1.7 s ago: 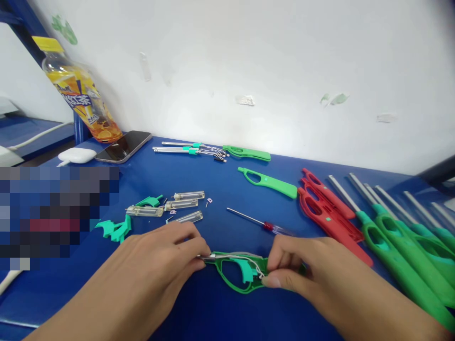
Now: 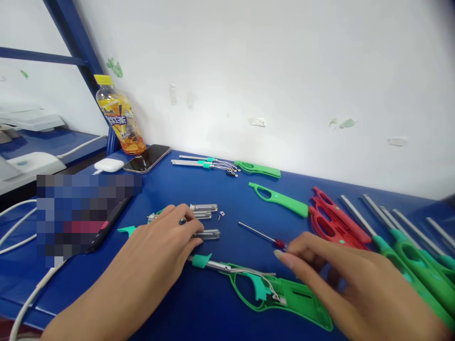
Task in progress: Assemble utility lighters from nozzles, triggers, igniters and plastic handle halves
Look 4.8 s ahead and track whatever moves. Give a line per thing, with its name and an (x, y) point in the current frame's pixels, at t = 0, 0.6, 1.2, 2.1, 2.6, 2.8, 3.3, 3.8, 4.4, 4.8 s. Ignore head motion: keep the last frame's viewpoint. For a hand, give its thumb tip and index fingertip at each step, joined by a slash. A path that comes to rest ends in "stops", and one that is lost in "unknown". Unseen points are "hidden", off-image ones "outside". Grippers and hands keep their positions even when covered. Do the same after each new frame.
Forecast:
clear plastic fuel tank: (205, 234) (270, 244) (279, 240) (281, 236) (281, 236) (281, 237) (278, 239) (274, 246) (275, 264) (268, 266)
small white valve lever: (222, 214) hidden hidden hidden hidden hidden hidden hidden (226, 238) (235, 250)
left hand: (189, 233)/(199, 236) (235, 249)/(237, 211) (245, 269)/(249, 228) (207, 244)/(244, 226) (200, 237)/(237, 226) (208, 237)/(230, 226) (204, 243)/(228, 248) (213, 232)/(228, 243) (220, 229)/(233, 231) (235, 242)/(238, 243)
right hand: (279, 255)/(285, 269) (272, 253)/(262, 246) (278, 248)/(269, 243) (278, 244)/(272, 239) (278, 243)/(271, 238) (277, 244)/(270, 239) (277, 246)/(267, 238) (277, 251)/(256, 238) (269, 263)/(252, 255) (264, 265)/(255, 266)

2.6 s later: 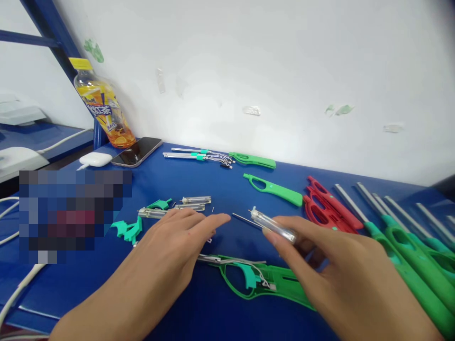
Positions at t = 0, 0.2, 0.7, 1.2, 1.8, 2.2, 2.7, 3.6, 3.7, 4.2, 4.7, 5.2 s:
clear plastic fuel tank: (273, 226) (274, 227) (271, 229) (266, 236) (265, 254) (258, 256) (239, 261) (300, 262) (296, 270) (284, 275) (289, 280) (285, 265)
small white valve lever: hidden hidden hidden hidden (217, 230) (225, 242) (235, 265) (297, 272) (294, 280) (273, 283) (276, 292) (260, 264)
left hand: (192, 230)/(230, 218) (201, 230)/(223, 218) (198, 236)/(222, 240) (205, 225)/(221, 235) (210, 221)/(223, 222) (225, 234)/(228, 234) (228, 247)/(231, 247) (226, 257)/(244, 263) (228, 258)/(244, 269) (228, 256)/(241, 274) (240, 263)/(258, 275) (236, 257)/(254, 268)
right hand: (271, 233)/(264, 228) (270, 234)/(264, 229) (270, 236)/(260, 229) (269, 241)/(249, 229) (261, 253)/(243, 246) (255, 255)/(246, 257) (264, 257)/(263, 289) (277, 248)/(284, 268) (276, 253)/(287, 273) (279, 268)/(263, 277) (275, 273)/(254, 268) (282, 279)/(262, 258)

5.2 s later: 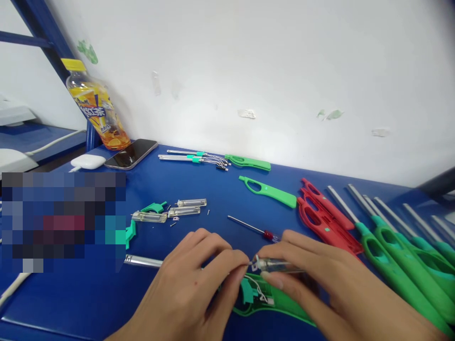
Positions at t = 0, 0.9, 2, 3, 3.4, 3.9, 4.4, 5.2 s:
clear plastic fuel tank: (279, 266) (280, 265) (272, 266) (282, 268) (283, 272) (286, 273) (284, 274) (293, 277)
small white valve lever: (255, 265) (253, 262) (253, 263) (254, 265) (254, 266) (254, 266) (253, 267) (268, 276)
left hand: (231, 259)/(248, 270) (230, 256)/(250, 264) (226, 264)/(249, 265) (232, 258)/(250, 271) (232, 260)/(251, 272) (233, 259)/(251, 272) (232, 258)/(251, 271) (228, 274)/(236, 283)
right hand: (275, 279)/(257, 259) (271, 265)/(252, 255) (260, 275)/(244, 272) (272, 270)/(258, 270) (268, 272)/(253, 273) (265, 269)/(253, 272) (267, 269)/(252, 270) (275, 278)/(268, 281)

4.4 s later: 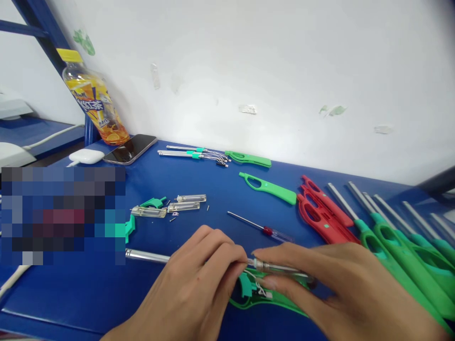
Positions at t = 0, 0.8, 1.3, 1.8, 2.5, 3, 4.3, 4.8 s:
clear plastic fuel tank: (283, 270) (292, 273) (289, 280) (286, 284) (283, 290) (286, 286) (283, 283) (283, 283)
small white valve lever: (252, 262) (266, 272) (265, 281) (264, 282) (263, 283) (262, 283) (261, 278) (261, 278)
green handle cover half: (269, 189) (269, 189) (269, 189) (269, 189) (269, 189) (269, 189) (269, 189) (262, 183)
left hand: (231, 254)/(250, 266) (227, 269)/(235, 278) (208, 268)/(234, 280) (228, 271)/(240, 291) (207, 278)/(234, 294) (217, 274)/(238, 288) unknown
right hand: (266, 265)/(251, 266) (274, 273)/(266, 277) (273, 285)/(266, 291) unknown

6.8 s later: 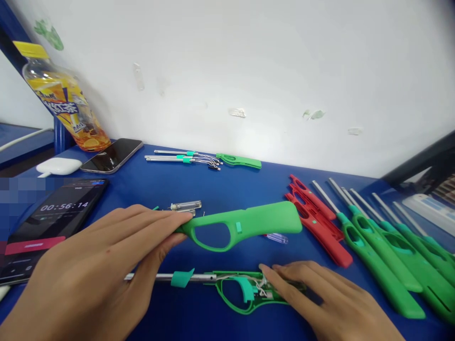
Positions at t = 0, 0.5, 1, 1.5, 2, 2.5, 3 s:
green handle cover half: (243, 225) (247, 229) (252, 235) (258, 240) (260, 243) (264, 249) (265, 254)

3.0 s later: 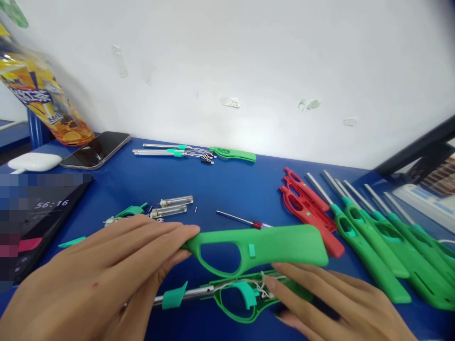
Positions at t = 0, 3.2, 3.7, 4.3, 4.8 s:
green handle cover half: (257, 249) (268, 293) (267, 292) (268, 289) (265, 278)
green lighter body with nozzle and trigger: (255, 294) (257, 298) (256, 296) (256, 292) (254, 281)
right hand: (296, 312)/(264, 283) (305, 310)/(277, 279) unknown

